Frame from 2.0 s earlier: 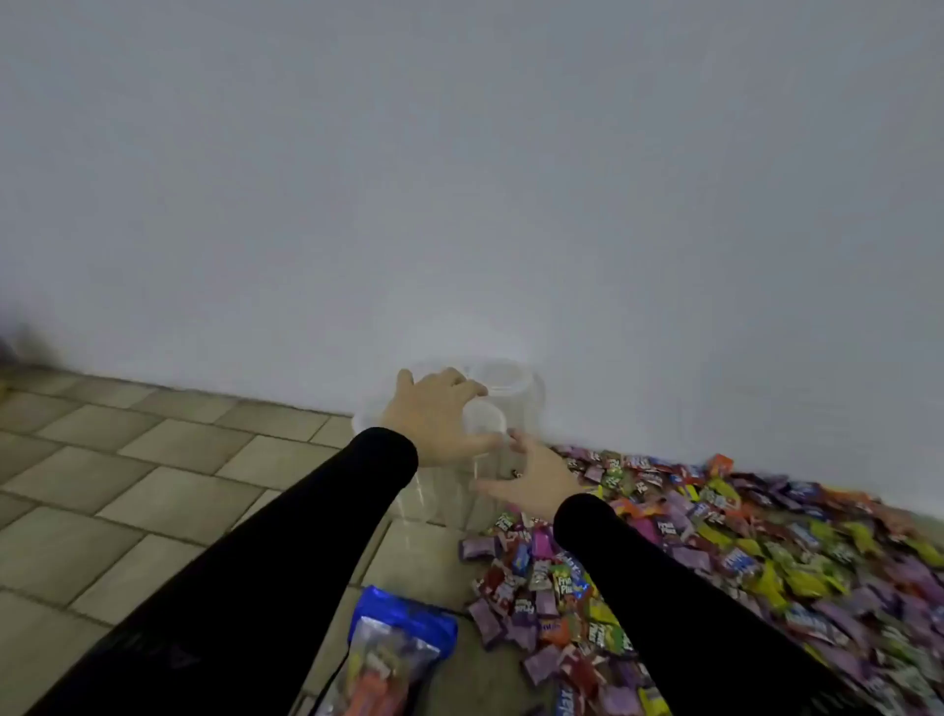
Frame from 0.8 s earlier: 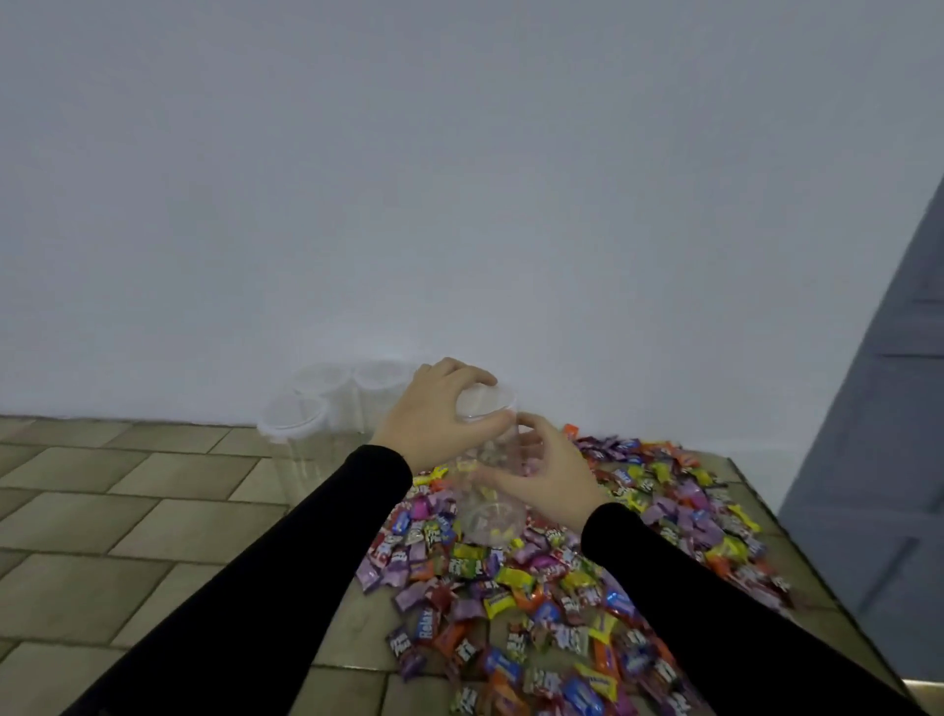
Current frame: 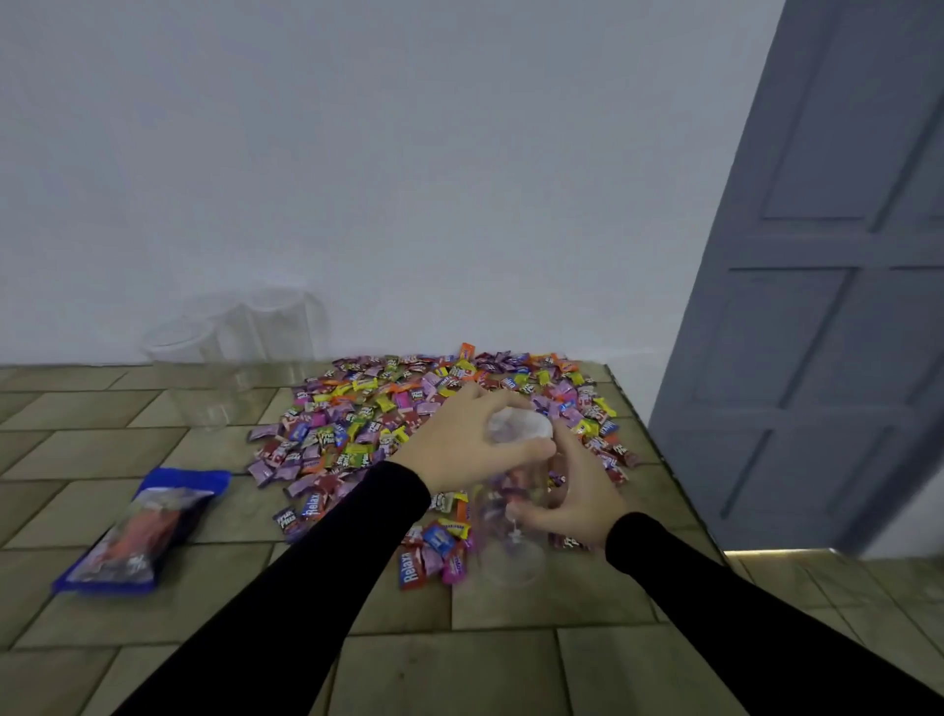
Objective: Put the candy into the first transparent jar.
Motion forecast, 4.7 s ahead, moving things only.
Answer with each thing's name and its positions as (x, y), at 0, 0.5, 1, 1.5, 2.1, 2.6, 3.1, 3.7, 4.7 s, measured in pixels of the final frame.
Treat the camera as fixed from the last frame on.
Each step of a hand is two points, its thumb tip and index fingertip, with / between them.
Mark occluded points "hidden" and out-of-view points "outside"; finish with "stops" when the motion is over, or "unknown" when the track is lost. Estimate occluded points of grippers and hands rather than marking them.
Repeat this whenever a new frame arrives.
transparent plastic jar: (513, 505) (512, 527) (498, 508) (492, 508) (499, 508) (497, 511) (514, 493) (494, 512) (484, 499)
round clear clip-on lid: (516, 428) (518, 460) (506, 452) (498, 451) (505, 452) (500, 452) (497, 444) (499, 449) (353, 556)
left hand: (555, 443)/(540, 409) (558, 489)/(542, 429) (503, 396)/(489, 407) (473, 420)/(466, 451) (553, 389)/(517, 416) (553, 382)/(531, 402) (488, 465)/(510, 412) (532, 481)/(524, 418) (374, 541)/(376, 545)
right hand: (501, 500)/(520, 436) (499, 528)/(518, 454) (475, 524)/(497, 438) (471, 527)/(478, 451) (480, 525)/(478, 464) (481, 526)/(485, 454) (465, 517)/(484, 470) (472, 526)/(485, 463) (450, 540)/(491, 462)

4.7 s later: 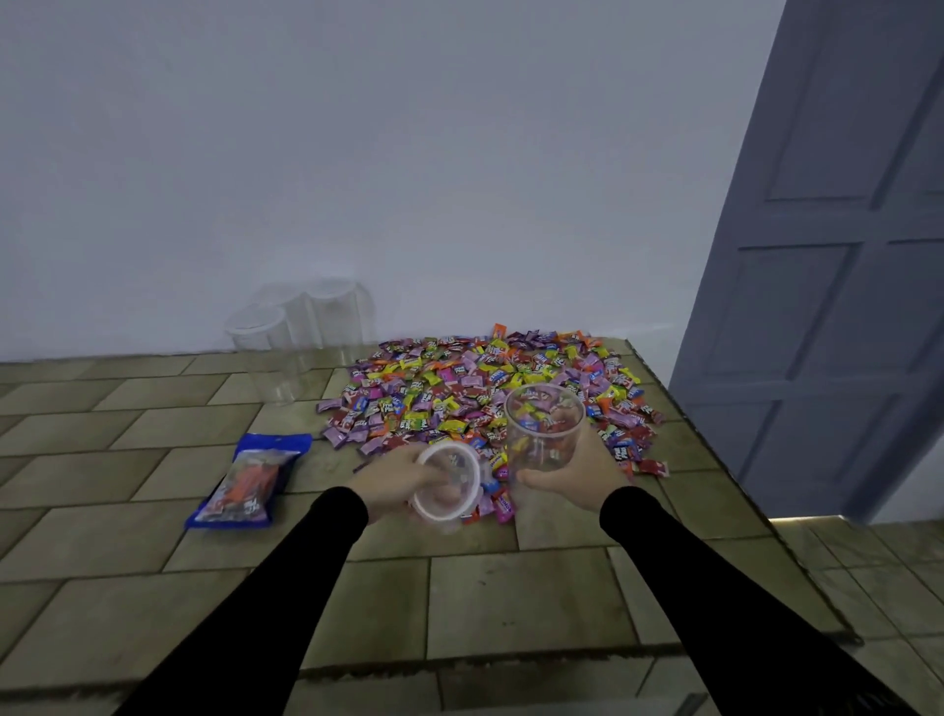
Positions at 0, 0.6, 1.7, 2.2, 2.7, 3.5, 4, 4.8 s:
round clear clip-on lid: (445, 481) (427, 555) (500, 471) stops
handful of wrapped candies: hidden hidden hidden hidden hidden (470, 338) (494, 338) (514, 357)
left hand: (453, 476)/(453, 482) (442, 536)/(429, 515) (515, 455)/(513, 424) (506, 454)/(497, 410) (499, 451)/(493, 410) (476, 325)/(475, 326) (501, 324)/(506, 325) (528, 342)/(533, 340)
right hand: (515, 475)/(543, 414) (516, 483)/(546, 429) (566, 447)/(551, 430) unknown

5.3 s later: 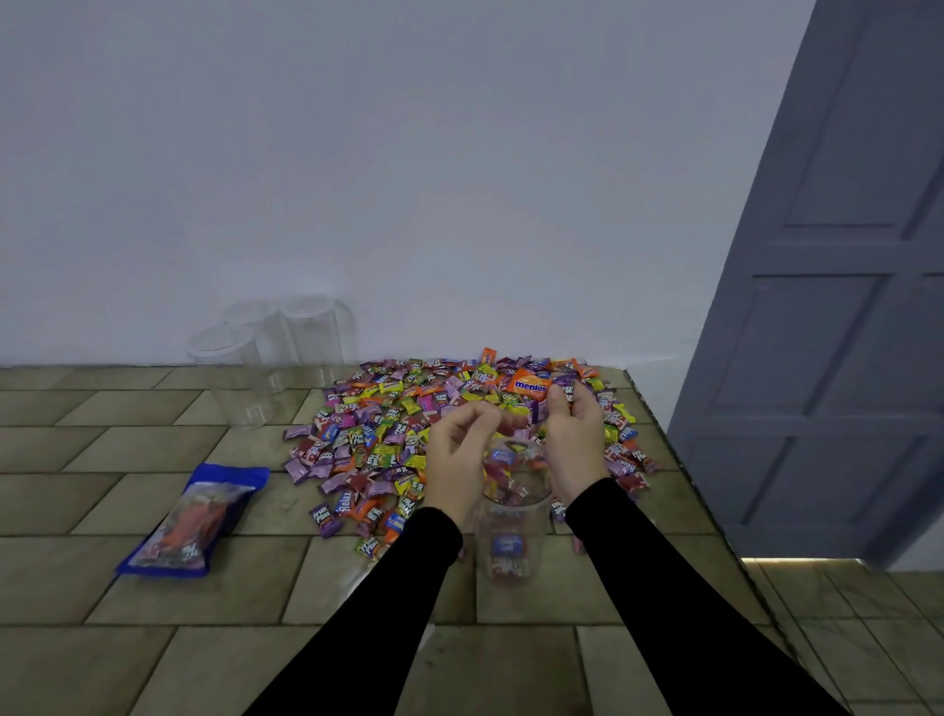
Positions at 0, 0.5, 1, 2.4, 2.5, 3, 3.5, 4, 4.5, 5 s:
transparent plastic jar: (512, 520) (509, 511) (504, 503) stops
handful of candies with orange Mentos: (535, 388) (524, 390) (508, 468) hidden hidden hidden hidden hidden hidden hidden
handful of wrapped candies: hidden hidden hidden hidden hidden hidden hidden hidden (611, 421) (633, 435)
left hand: (499, 409)/(515, 424) (457, 409)/(533, 448) (455, 405)/(522, 440) (637, 432)/(646, 415) (643, 468)/(635, 444) (647, 499)/(611, 474) (605, 480)/(587, 471) (589, 491)/(581, 465) (573, 458)/(573, 432) (579, 461)/(580, 438)
right hand: (548, 382)/(555, 373) (536, 382)/(555, 369) (517, 414)/(529, 433) (638, 433)/(627, 428) (643, 439)/(633, 434) (611, 427)/(614, 409) (578, 415)/(577, 407) (581, 400)/(581, 416) (610, 393)/(605, 419) (640, 402)/(623, 426)

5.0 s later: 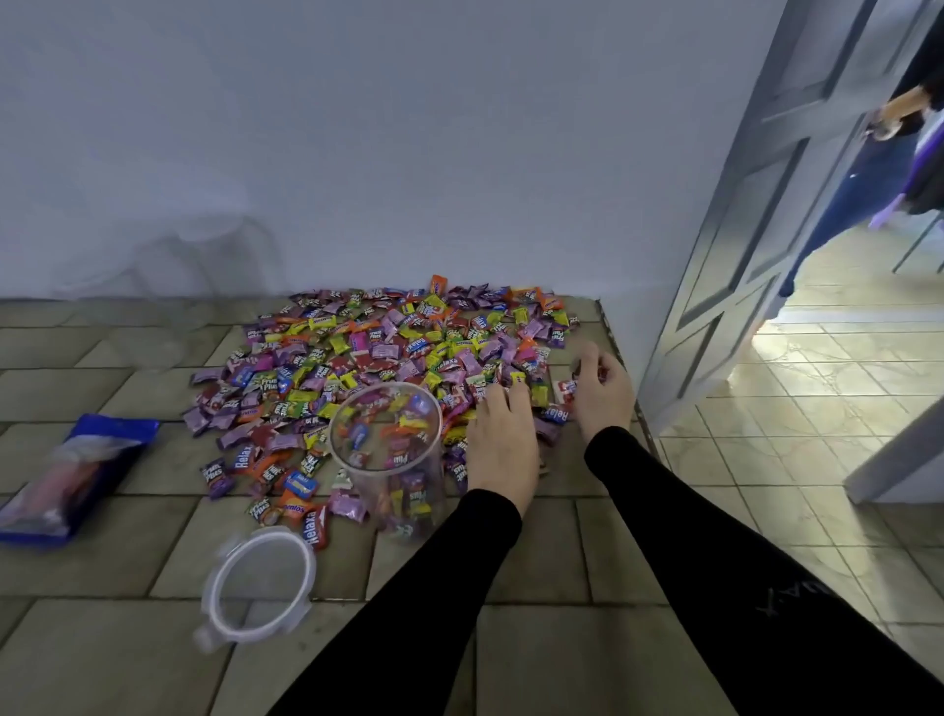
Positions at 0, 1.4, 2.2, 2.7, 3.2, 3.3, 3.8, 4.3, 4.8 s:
handful of wrapped candies: (499, 387) (364, 315) (342, 335) (328, 361) (383, 505) (384, 505) hidden hidden hidden
handful of wrapped candies: (581, 381) (484, 327) (441, 344) (429, 344) (424, 345) (424, 344) (414, 365) (394, 400) hidden
left hand: (510, 414)/(516, 385) (379, 323)/(377, 289) (368, 333)/(358, 308) (364, 325)/(362, 367) (321, 359)/(419, 390) (316, 359)/(421, 394) (323, 358)/(423, 394) (319, 358)/(416, 390) (363, 310)/(394, 316)
right hand: (591, 342)/(571, 370) (507, 272)/(487, 285) (462, 290)/(437, 320) (448, 283)/(422, 333) (437, 285)/(404, 323) (438, 290)/(402, 321) (407, 313)/(399, 327) (397, 341)/(372, 344) (473, 303)/(449, 297)

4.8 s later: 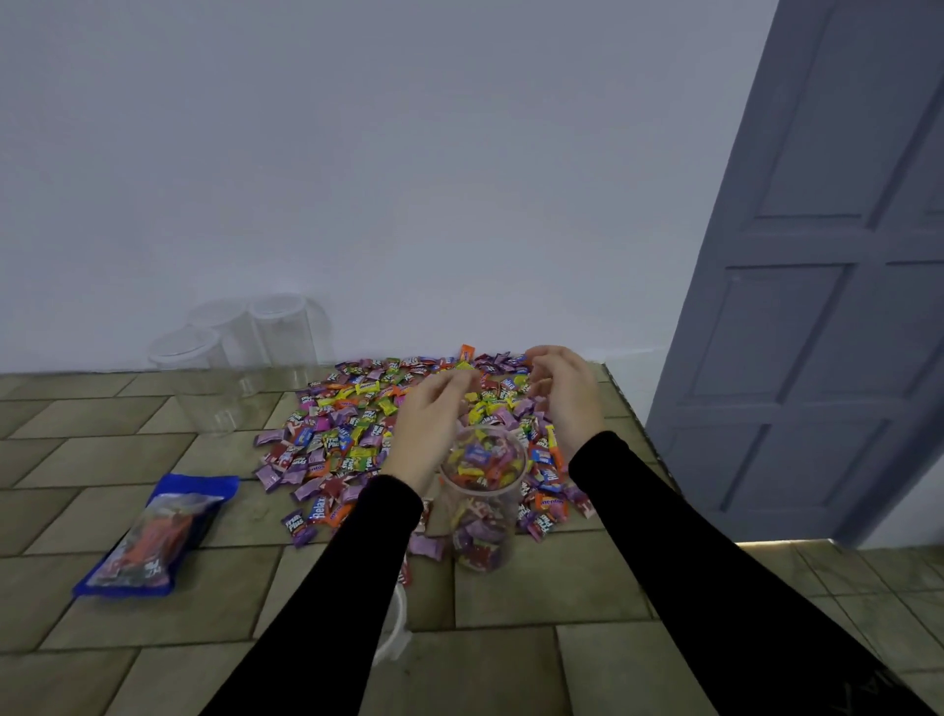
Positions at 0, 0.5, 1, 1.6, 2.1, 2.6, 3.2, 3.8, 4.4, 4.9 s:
handful of wrapped candies: hidden hidden hidden hidden (531, 394) (536, 383) (546, 364) (508, 318) (443, 388) (444, 407)
handful of wrapped candies: hidden hidden hidden hidden (552, 370) (566, 366) (589, 364) (552, 348) (511, 385) (510, 402)
left hand: (466, 370)/(484, 374) (598, 420)/(578, 398) (631, 452)/(594, 442) (578, 418)/(556, 405) (546, 417)/(550, 406) (542, 397)/(542, 370) (557, 392)/(556, 342) (509, 326)/(511, 291) (442, 391)/(455, 365) (463, 399)/(467, 378)
right hand: (542, 364)/(526, 359) (610, 381)/(598, 388) (589, 375)/(579, 376) (547, 371)/(542, 357) (539, 361)/(552, 377) (553, 365)/(572, 373) (574, 358)/(567, 378) (566, 329)/(553, 361) (522, 353)/(515, 371) (525, 361)/(513, 385)

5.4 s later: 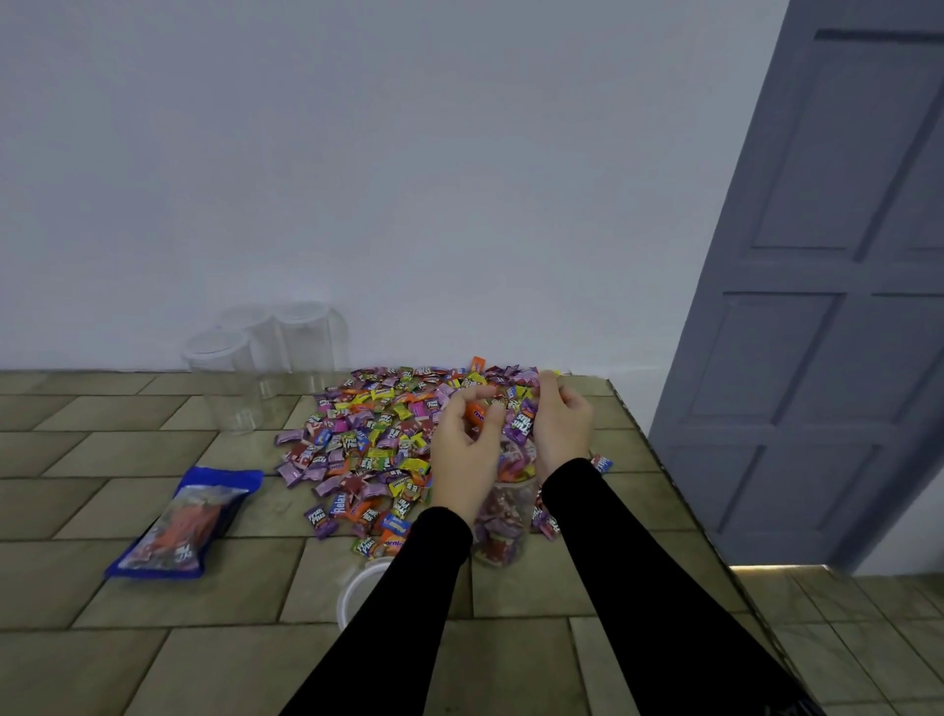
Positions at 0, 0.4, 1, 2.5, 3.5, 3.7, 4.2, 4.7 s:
transparent plastic jar: (501, 506) (501, 506) (488, 501) (487, 502) (477, 498) stops
handful of wrapped candies: (524, 415) (522, 411) (511, 414) (505, 440) hidden hidden hidden hidden
left hand: (498, 400)/(500, 388) (454, 402)/(480, 398) (430, 426)/(497, 444) (451, 422)/(497, 445) (567, 492)/(551, 471) (568, 503)/(554, 510) (542, 477)/(540, 460) (552, 445)/(556, 439)
right hand: (544, 372)/(532, 398) (538, 375)/(526, 400) (511, 395)/(514, 415) (514, 369)/(488, 407) (570, 466)/(575, 444) (560, 465)/(560, 440) (554, 453)/(549, 443) (570, 420)/(575, 444)

